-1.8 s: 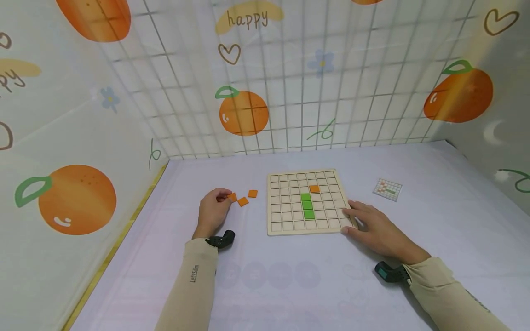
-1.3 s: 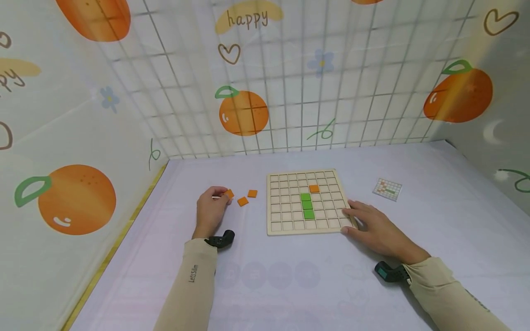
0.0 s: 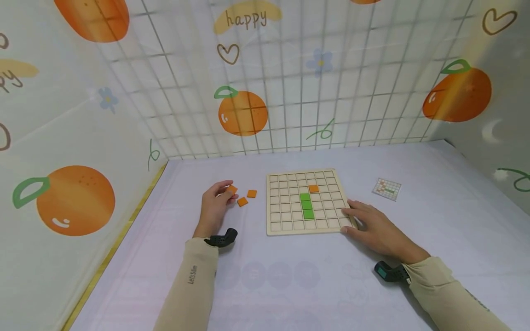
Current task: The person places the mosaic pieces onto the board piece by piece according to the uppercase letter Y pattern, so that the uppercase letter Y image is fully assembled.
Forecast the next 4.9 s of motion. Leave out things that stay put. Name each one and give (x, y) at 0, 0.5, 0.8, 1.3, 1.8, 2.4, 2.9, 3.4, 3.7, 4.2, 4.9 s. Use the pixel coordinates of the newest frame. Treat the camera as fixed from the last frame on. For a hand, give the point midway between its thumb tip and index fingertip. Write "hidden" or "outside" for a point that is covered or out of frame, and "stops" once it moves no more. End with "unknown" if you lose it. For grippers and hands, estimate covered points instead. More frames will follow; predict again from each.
orange square mosaic tile: (232, 189) (237, 188) (241, 188) (246, 188) (255, 189) (275, 187) (292, 186) (302, 181) (307, 179) (311, 176) (319, 176)
left hand: (230, 186) (237, 188) (240, 188) (246, 187) (254, 188) (274, 186) (292, 184) (300, 178) (304, 177) (310, 175) (318, 174)

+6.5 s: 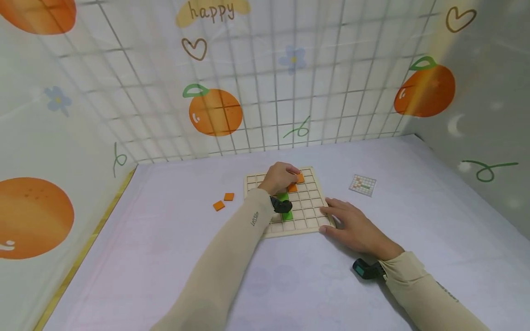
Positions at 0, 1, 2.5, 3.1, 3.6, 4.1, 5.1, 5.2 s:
left hand: (297, 177) (297, 177) (295, 172) (284, 179) (260, 191) (237, 192) (216, 203) (216, 204)

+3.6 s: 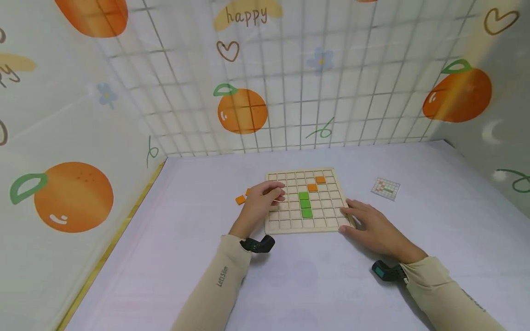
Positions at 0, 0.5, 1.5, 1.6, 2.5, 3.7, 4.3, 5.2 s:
orange square mosaic tile: (240, 200) (241, 199) (242, 198) (242, 198) (241, 199) (232, 192) (232, 190) (242, 188)
left hand: (282, 187) (261, 188) (239, 198) (239, 198) (240, 200) (232, 190) (231, 189) (243, 188)

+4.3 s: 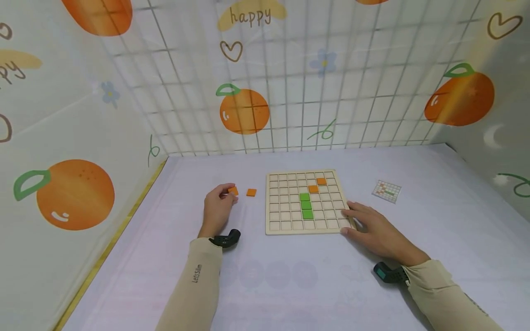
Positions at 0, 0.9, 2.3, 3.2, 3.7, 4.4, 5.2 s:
orange square mosaic tile: (233, 190) (243, 188) (273, 187) (288, 186) (291, 188) stops
left hand: (232, 189) (244, 188) (274, 186) (287, 185) (290, 186) stops

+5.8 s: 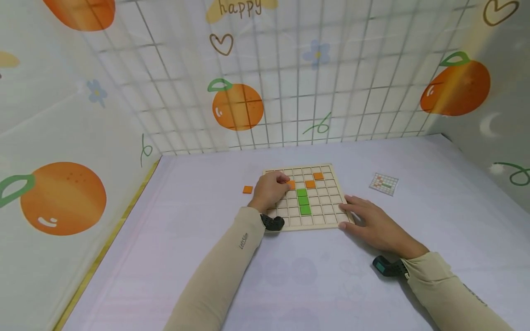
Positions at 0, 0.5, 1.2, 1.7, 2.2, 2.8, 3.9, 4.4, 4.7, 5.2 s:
left hand: (288, 184) (287, 183) (287, 183) (287, 184) (287, 184) (287, 184) (247, 175) (242, 182) (245, 187) (248, 188)

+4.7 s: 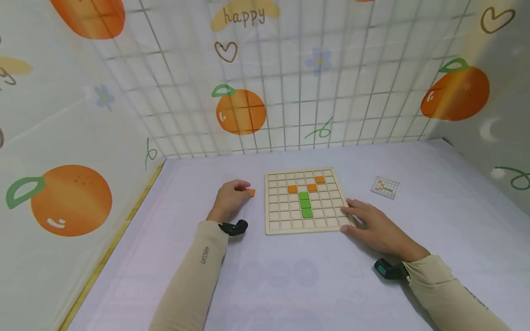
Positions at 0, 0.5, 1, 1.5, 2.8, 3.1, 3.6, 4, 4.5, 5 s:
orange square mosaic tile: (251, 193) (253, 192) (251, 192) (249, 191) (255, 185) (259, 184) (273, 183) (275, 183) (277, 182) (280, 183)
left hand: (247, 190) (250, 191) (250, 193) (249, 191) (255, 184) (259, 184) (271, 182) (273, 183) (276, 182) (279, 182)

